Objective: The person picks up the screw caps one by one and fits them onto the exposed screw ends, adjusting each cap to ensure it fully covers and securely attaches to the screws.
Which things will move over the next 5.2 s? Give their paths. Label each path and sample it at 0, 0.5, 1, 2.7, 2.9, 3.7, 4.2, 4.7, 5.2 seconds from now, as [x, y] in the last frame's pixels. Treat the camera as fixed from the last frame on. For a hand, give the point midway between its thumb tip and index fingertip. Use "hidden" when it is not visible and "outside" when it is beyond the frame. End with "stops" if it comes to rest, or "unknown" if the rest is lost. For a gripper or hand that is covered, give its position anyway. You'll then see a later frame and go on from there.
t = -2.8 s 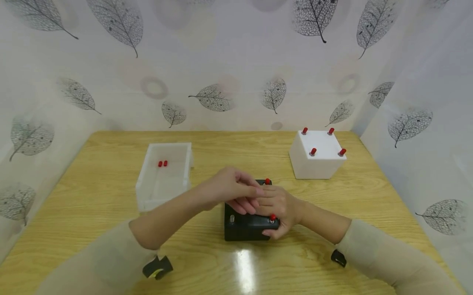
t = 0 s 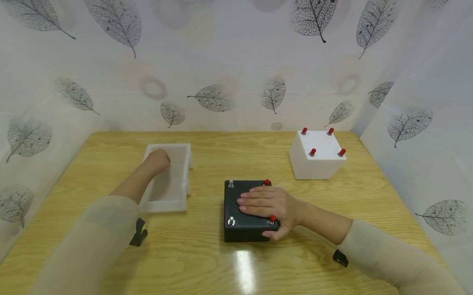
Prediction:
small red screw cap: hidden hidden hidden [181, 158] [183, 156] [216, 165] [227, 172] [230, 179] [232, 181]
left hand: [166, 163] [171, 169] [174, 177] [182, 157] [183, 156] [215, 163] [227, 171] [229, 176] [233, 179]

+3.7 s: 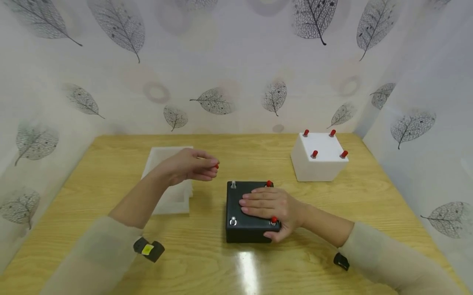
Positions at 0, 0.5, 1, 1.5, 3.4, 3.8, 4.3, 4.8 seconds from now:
small red screw cap: [217, 166] [229, 173] [231, 180] stops
left hand: [217, 164] [229, 172] [231, 178] [235, 180] [187, 155] [177, 162] [165, 164] [171, 173]

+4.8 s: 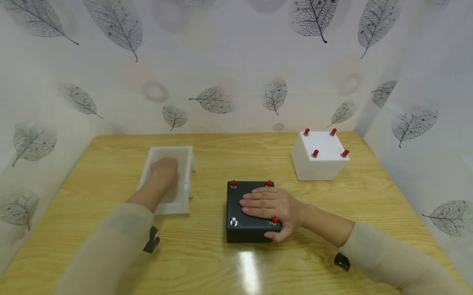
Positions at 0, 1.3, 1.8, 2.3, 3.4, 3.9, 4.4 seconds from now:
small red screw cap: hidden hidden hidden [178, 181] [177, 167] [184, 169] [201, 176]
left hand: [170, 173] [172, 170] [174, 176] [182, 176] [176, 165] [184, 167] [201, 176]

